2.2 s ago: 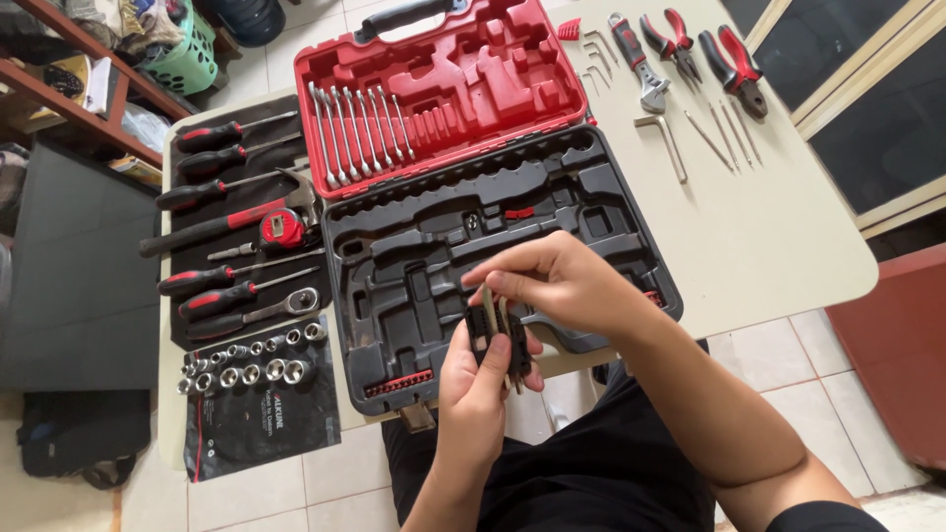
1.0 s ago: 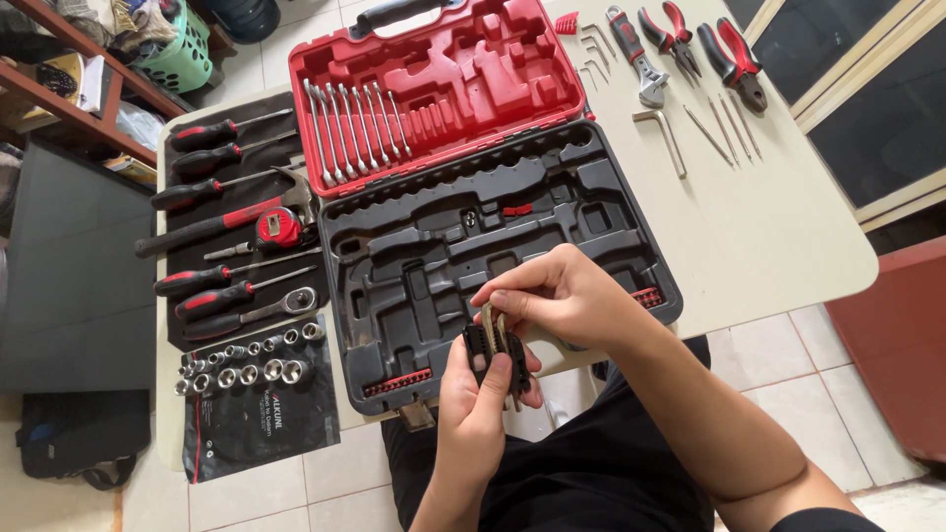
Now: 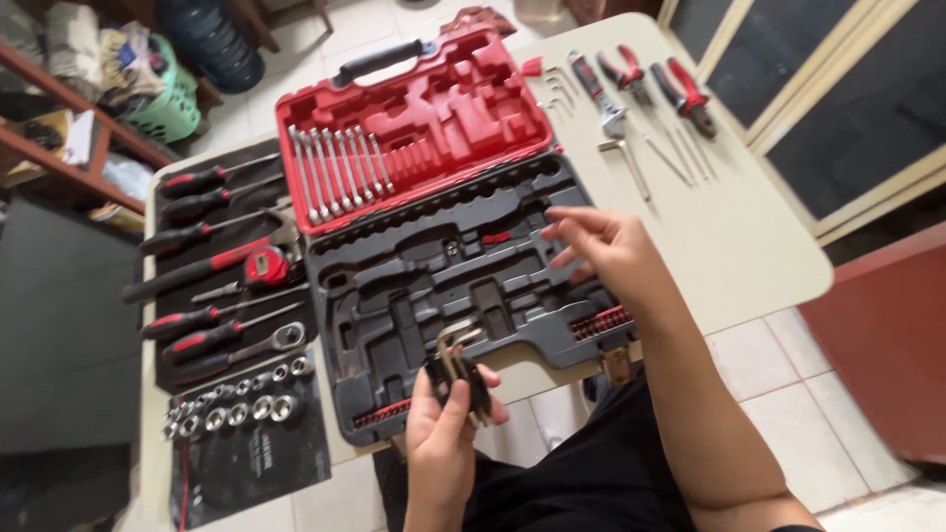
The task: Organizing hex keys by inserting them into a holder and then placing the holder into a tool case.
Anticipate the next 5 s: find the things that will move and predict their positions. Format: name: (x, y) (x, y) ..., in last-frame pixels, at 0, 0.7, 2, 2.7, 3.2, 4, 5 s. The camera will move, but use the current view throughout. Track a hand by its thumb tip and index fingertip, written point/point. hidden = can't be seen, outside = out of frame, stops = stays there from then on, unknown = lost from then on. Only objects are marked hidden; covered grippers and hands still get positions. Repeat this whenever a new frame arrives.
black hex key holder with keys: (457, 383) (468, 389) (486, 391) (499, 416) (495, 421) (500, 420) (488, 412)
large silver hex key: (633, 166) (626, 157) (562, 210) (449, 327) (435, 348) (455, 343) (447, 350)
left hand: (458, 384)/(462, 358) (475, 388)/(480, 366) (497, 398)/(500, 371) (508, 424)/(514, 386) (502, 426)/(509, 397) (509, 418)/(518, 400) (491, 401)/(503, 374)
right hand: (560, 224)/(546, 213) (621, 171)/(637, 178) (569, 219)/(551, 200) (466, 319)/(473, 250) (457, 347)/(462, 284) (468, 338)/(474, 284) (457, 350)/(455, 292)

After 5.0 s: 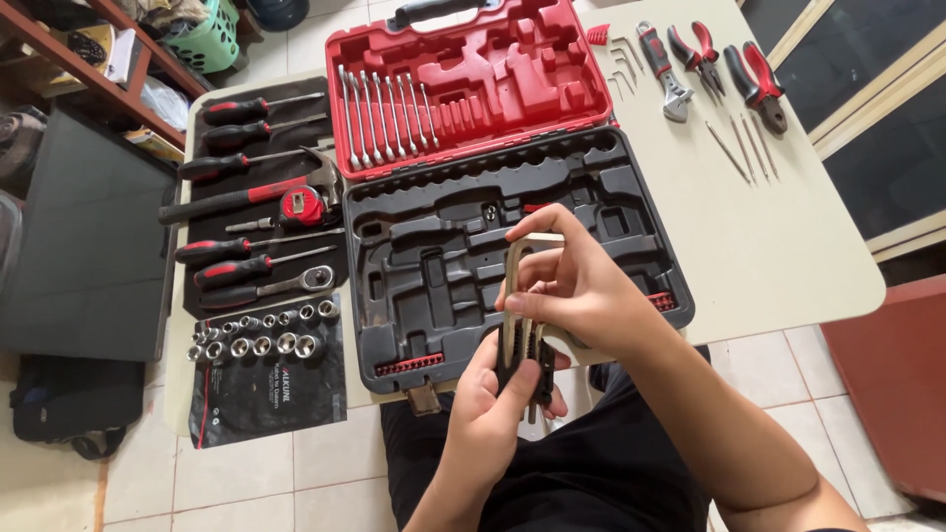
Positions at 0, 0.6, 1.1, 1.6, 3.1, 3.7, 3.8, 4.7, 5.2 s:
black hex key holder with keys: (526, 369) (527, 371) (531, 376) (535, 378) (530, 381) (524, 396) (524, 398) (523, 391) (503, 377)
large silver hex key: (510, 296) (509, 313) (516, 324) (515, 338) (512, 355) (503, 369) (503, 369) (505, 368) (482, 356)
left hand: (533, 358)/(544, 335) (526, 353)/(545, 324) (545, 371)/(558, 365) (548, 371)/(557, 372) (546, 367)/(558, 388) (535, 383)/(543, 377) (536, 385)/(548, 364) (538, 371)/(549, 359) (492, 352)/(513, 346)
right hand: (506, 302)/(511, 244) (503, 318)/(506, 264) (514, 286)/(524, 274) (503, 308)/(520, 292) (504, 321)/(520, 319) (523, 326)/(494, 326) (523, 326)/(497, 327) (520, 325)/(493, 334) (554, 269)/(527, 257)

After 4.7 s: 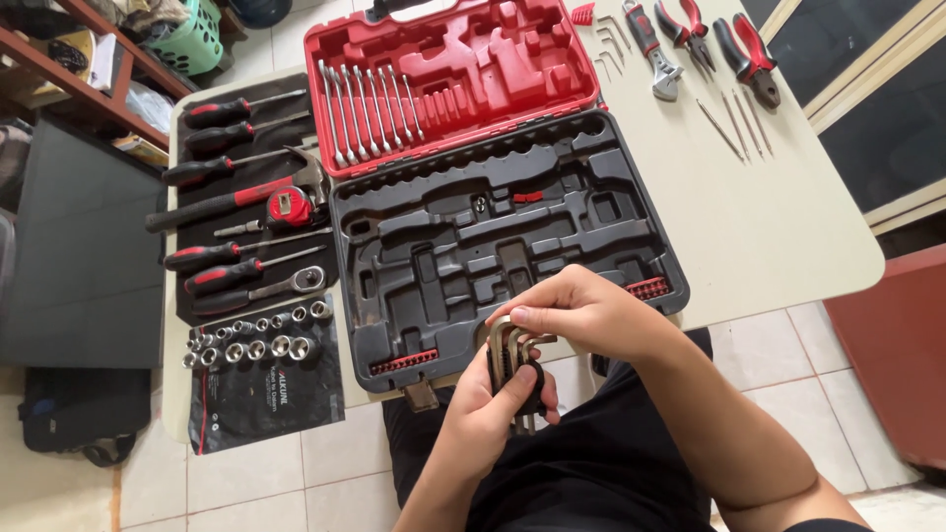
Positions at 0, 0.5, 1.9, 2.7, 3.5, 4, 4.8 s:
black hex key holder with keys: (517, 384) (498, 370) (477, 370) (460, 385) (465, 396) (470, 400) (462, 390)
large silver hex key: (497, 362) (476, 351) (450, 357) (431, 370) (432, 380) stops
small red plastic clip: (528, 197) (528, 197) (521, 195) (520, 195) (475, 378) (479, 394) (461, 383)
left hand: (531, 364)/(542, 351) (485, 346)/(507, 339) (473, 363)/(480, 340) (459, 375)/(465, 347) (457, 387)/(462, 345) (465, 387)/(464, 339) (458, 375)/(458, 341)
right hand: (510, 319)/(485, 328) (545, 260)/(517, 247) (550, 193)/(527, 195) (553, 197)/(542, 194) (502, 383)/(487, 367) (504, 398)/(487, 358) (490, 390)/(482, 383)

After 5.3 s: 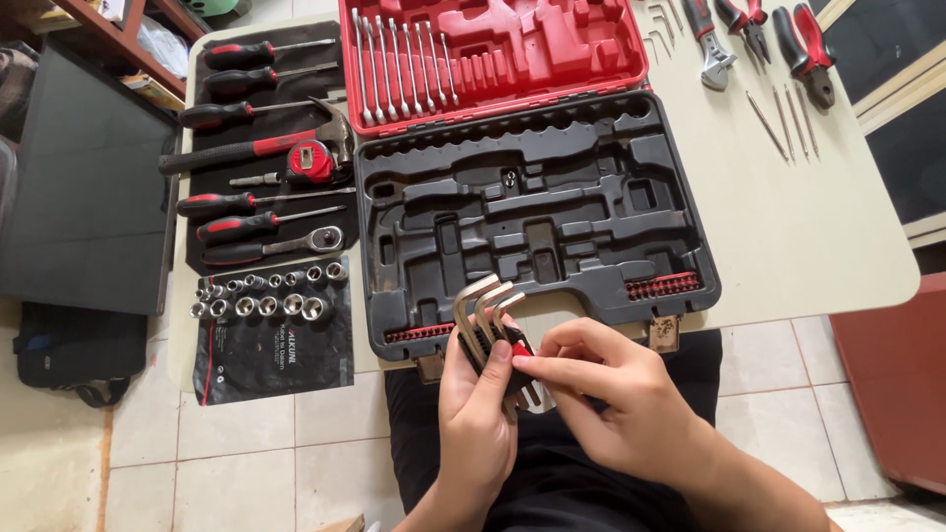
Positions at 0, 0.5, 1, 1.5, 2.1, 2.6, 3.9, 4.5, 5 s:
black hex key holder with keys: (495, 359) (494, 358) (492, 356) (487, 361) (490, 362) (501, 343) (516, 352) (510, 344) (507, 339)
large silver hex key: (473, 344) (467, 347) (469, 347) (460, 358) (463, 361) (472, 338) (486, 348) (484, 337) (481, 331)
small red plastic clip: (520, 352) (525, 347) (523, 348) (520, 346) (526, 350) (531, 332) (548, 347) (542, 345) (538, 342)
left hand: (500, 348)/(496, 311) (500, 352)/(492, 318) (502, 352)/(494, 317) (500, 361)/(480, 321) (505, 363)/(488, 319) (506, 345)/(493, 305) (523, 357)/(518, 321) (517, 346)/(510, 312) (513, 339)/(508, 303)
right hand: (548, 375)/(516, 365) (524, 374)/(523, 361) (526, 359)/(535, 353) (522, 359)/(531, 356) (527, 365)/(538, 361) (550, 352)/(538, 337) (569, 357)/(559, 350) (544, 368)/(554, 357) (556, 353)/(548, 354)

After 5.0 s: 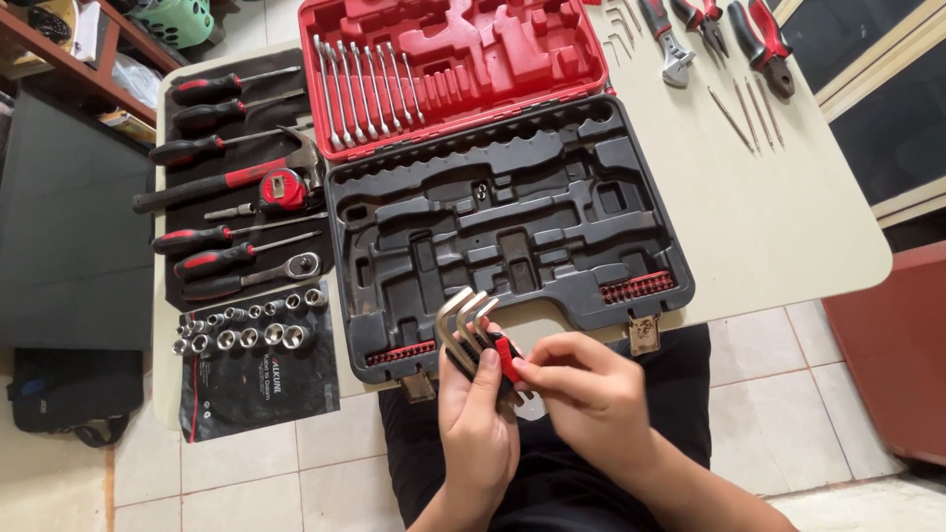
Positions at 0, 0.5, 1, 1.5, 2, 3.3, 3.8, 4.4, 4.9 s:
black hex key holder with keys: (482, 356) (482, 351) (481, 355) (489, 356) (490, 351) (478, 383) (484, 403) (505, 410) (522, 381)
large silver hex key: (455, 350) (453, 342) (453, 348) (462, 348) (462, 345) (453, 347) (464, 359) (490, 368) (537, 337)
small red plastic clip: (507, 359) (505, 347) (507, 352) (513, 353) (515, 351) (484, 386) (485, 417) (497, 428) (508, 386)
left hand: (487, 356)/(481, 320) (485, 349)/(476, 311) (495, 349)/(489, 327) (504, 353)/(501, 326) (507, 358)/(494, 319) (444, 344)/(489, 327) (448, 360)/(491, 361) (484, 372)/(530, 365) (452, 358)/(533, 309)
right hand: (526, 368)/(517, 371) (520, 375)/(519, 345) (519, 376)/(519, 361) (518, 379)/(521, 341) (521, 369)/(518, 338) (530, 364)/(503, 358) (500, 417)/(485, 381) (523, 437)/(496, 364) (534, 407)/(511, 368)

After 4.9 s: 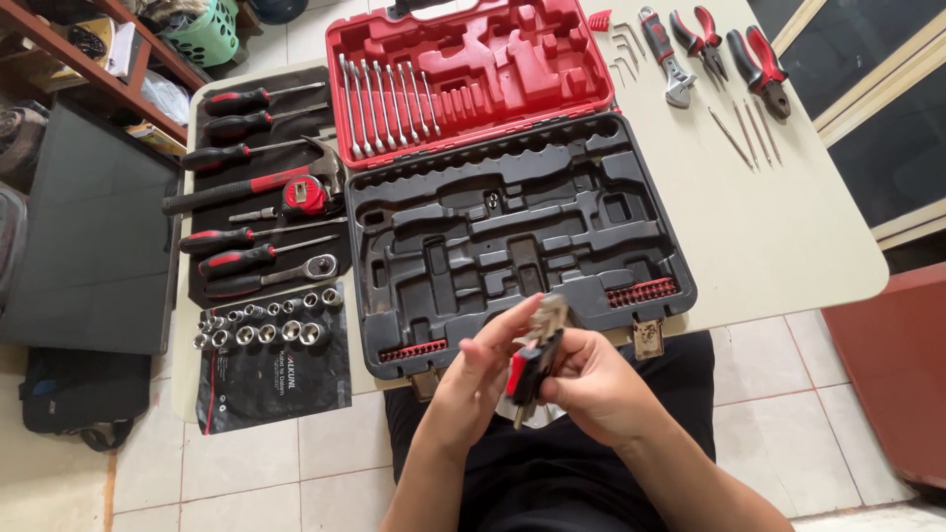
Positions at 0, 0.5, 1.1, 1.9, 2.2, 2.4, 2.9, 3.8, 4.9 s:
black hex key holder with keys: (529, 369) (518, 317) (479, 274) (450, 266) (431, 247) (441, 241) (446, 114) (424, 21) (418, 43)
large silver hex key: (544, 328) hidden hidden (454, 282) hidden hidden hidden (426, 35) hidden
small red plastic clip: (516, 374) (503, 313) (464, 269) (440, 246) (424, 241) (437, 239) (446, 119) (423, 32) (417, 56)
left hand: (465, 339)/(540, 301) (505, 362)/(487, 334) (461, 308)/(452, 292) (426, 287)/(424, 274) (410, 272)/(399, 257) (407, 267)/(398, 252) (407, 228)/(358, 183) (469, 287)/(451, 250) (474, 294)/(462, 262)
right hand: (540, 392)/(519, 358) (513, 342)/(506, 315) (486, 286)/(475, 270) (489, 250)/(477, 241) (500, 230)/(467, 217) (483, 178)/(469, 215) (475, 91)/(472, 86) outside/(437, 2) (445, 27)/(436, 30)

